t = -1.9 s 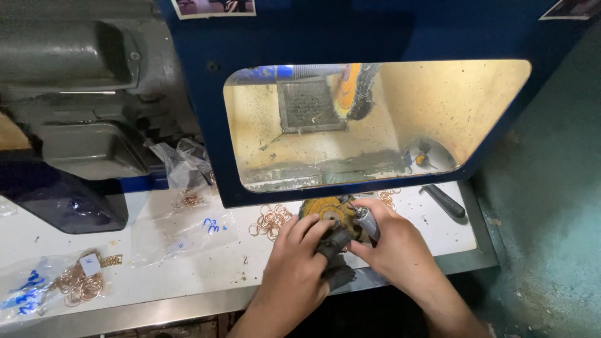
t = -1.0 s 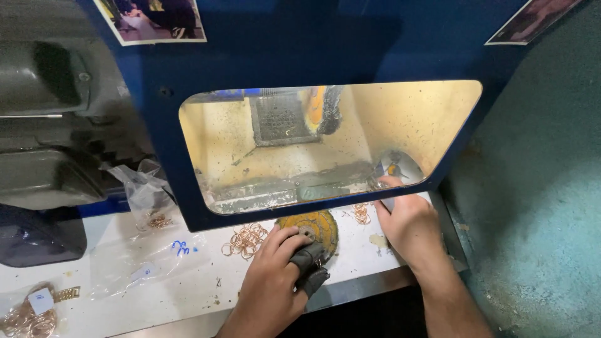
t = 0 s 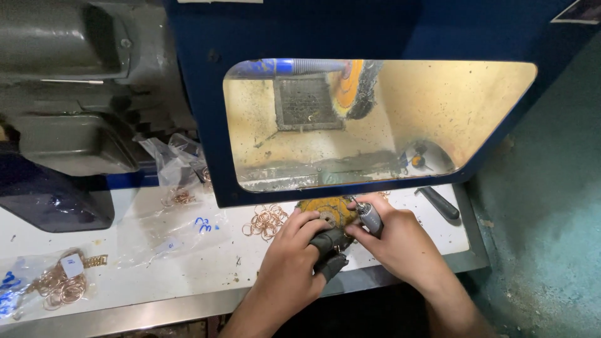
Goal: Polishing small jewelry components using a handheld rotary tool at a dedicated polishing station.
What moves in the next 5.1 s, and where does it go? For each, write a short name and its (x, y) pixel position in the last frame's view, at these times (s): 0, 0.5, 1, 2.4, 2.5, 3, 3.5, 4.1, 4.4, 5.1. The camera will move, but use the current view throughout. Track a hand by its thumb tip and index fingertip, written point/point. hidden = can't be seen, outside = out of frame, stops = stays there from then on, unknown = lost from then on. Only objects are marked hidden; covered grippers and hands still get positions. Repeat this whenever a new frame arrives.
grey handheld rotary tool: (371, 220) (378, 226) (373, 230) (372, 239) (371, 243) (367, 241) (366, 242) (374, 227) stops
left hand: (330, 260)/(326, 245) (339, 260)/(331, 237) (339, 260)/(331, 239) (326, 261)/(328, 243) (324, 262)/(327, 245) (310, 266)/(326, 243) (319, 261)/(325, 245) (313, 269)/(323, 251) (312, 267)/(324, 250) (336, 265)/(331, 246)
right hand: (348, 230)/(351, 209) (354, 239)/(353, 211) (352, 247)/(351, 223) (347, 246)/(362, 226) (346, 247)/(362, 227) (343, 246)/(358, 224) (341, 246)/(356, 225) (341, 248)/(360, 214) (342, 250)/(361, 215) (340, 252)/(373, 206)

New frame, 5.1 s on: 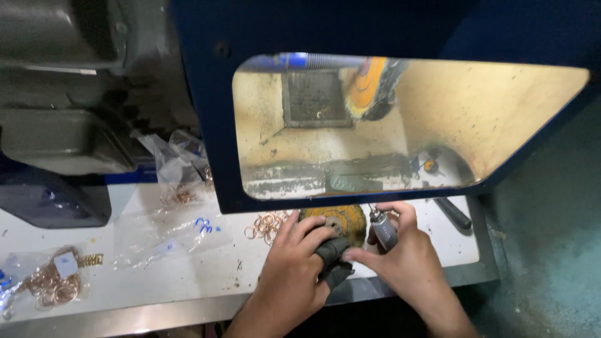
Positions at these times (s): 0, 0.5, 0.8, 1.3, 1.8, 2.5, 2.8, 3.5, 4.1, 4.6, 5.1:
grey handheld rotary tool: (384, 231) (398, 224) (395, 217) (382, 239) (384, 232) (383, 233) (384, 230) (392, 257) (387, 255) stops
small stack of copper rings: (342, 257) (349, 254) (349, 254) hidden hidden hidden hidden (352, 253) stops
left hand: (342, 272)/(337, 252) (345, 267)/(347, 249) (336, 267)/(337, 253) (330, 264)/(342, 240) (328, 264)/(341, 244) (329, 264)/(350, 238) (323, 266)/(346, 238) (335, 259)/(346, 240) (325, 267)/(346, 244) (326, 269)/(348, 244) (330, 265)/(351, 239)
right hand: (346, 258)/(383, 211) (389, 231)/(399, 206) (380, 219)/(397, 207) (350, 259)/(389, 223) (352, 255)/(386, 216) (354, 256)/(390, 219) (358, 252)/(388, 215) (374, 261)/(386, 243) (367, 261)/(377, 241) stops

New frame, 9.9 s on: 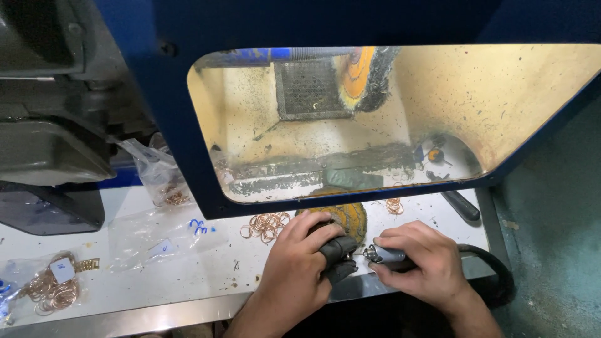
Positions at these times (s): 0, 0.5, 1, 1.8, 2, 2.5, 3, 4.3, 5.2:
grey handheld rotary tool: (389, 255) (389, 254) (387, 255) (388, 256) (425, 242) (423, 236) (425, 236) (397, 286) (400, 270)
small stack of copper rings: (348, 256) (348, 256) (348, 255) (348, 256) (349, 256) (349, 257) (280, 230) hidden hidden
left hand: (321, 269)/(339, 248) (321, 271)/(344, 245) (321, 270)/(339, 251) (323, 268)/(341, 248) (343, 266)/(337, 254) (324, 274)/(334, 258) (262, 250)/(266, 227) (358, 327)/(359, 277) (133, 253)/(99, 260)
right hand: (369, 261)/(378, 242) (369, 261)/(377, 240) (368, 263)/(377, 242) (371, 262)/(378, 242) (408, 241)/(427, 231) (408, 236)/(426, 225) (409, 232)/(426, 223) (362, 296)/(379, 269) (370, 270)/(371, 260)

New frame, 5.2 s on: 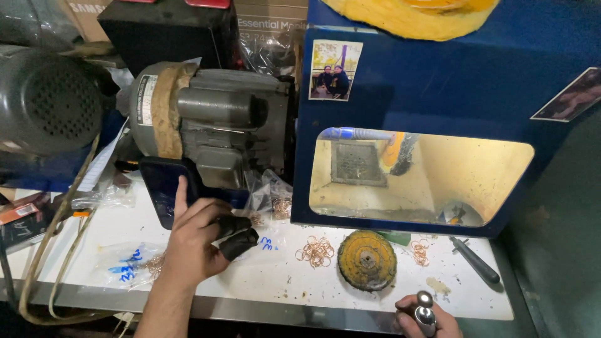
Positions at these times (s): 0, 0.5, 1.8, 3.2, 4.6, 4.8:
grey handheld rotary tool: (425, 318) (425, 319) (423, 324) (438, 257) (429, 269) (435, 278)
left hand: (244, 234)/(222, 236) (262, 259)/(251, 252) (359, 317)/(349, 306) (334, 321)/(332, 300) (352, 306)/(353, 279) (373, 306)/(384, 277)
right hand: (398, 314)/(399, 307) (398, 315)/(398, 308) (398, 317)/(399, 315) (425, 257)/(433, 237) (408, 268)/(409, 256) (414, 275)/(416, 265)

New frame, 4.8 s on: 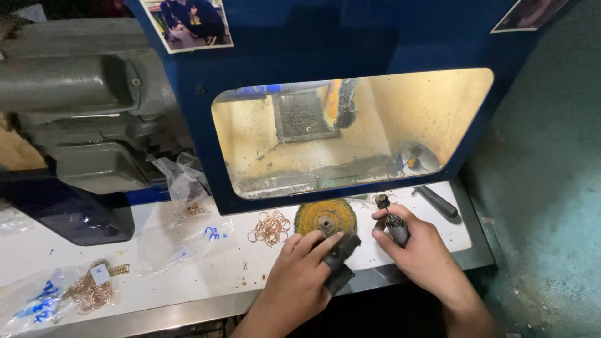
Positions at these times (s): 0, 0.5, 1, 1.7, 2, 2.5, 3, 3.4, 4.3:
grey handheld rotary tool: (397, 231) (364, 235) (357, 240) (360, 242) (387, 228) (412, 199) (418, 209) (377, 227) (373, 235)
left hand: (338, 274)/(344, 244) (333, 264)/(337, 234) (328, 271)/(319, 232) (321, 267)/(329, 243) (331, 263)/(330, 239) (336, 262)/(330, 236) (341, 264)/(329, 237) (338, 263)/(329, 243) (331, 263)/(328, 247)
right hand: (376, 232)/(377, 220) (341, 243)/(343, 221) (342, 250)/(342, 231) (342, 254)/(348, 229) (367, 231)/(377, 216) (400, 202)/(412, 195) (393, 215)/(397, 195) (351, 238)/(356, 213) (347, 247)/(357, 222)

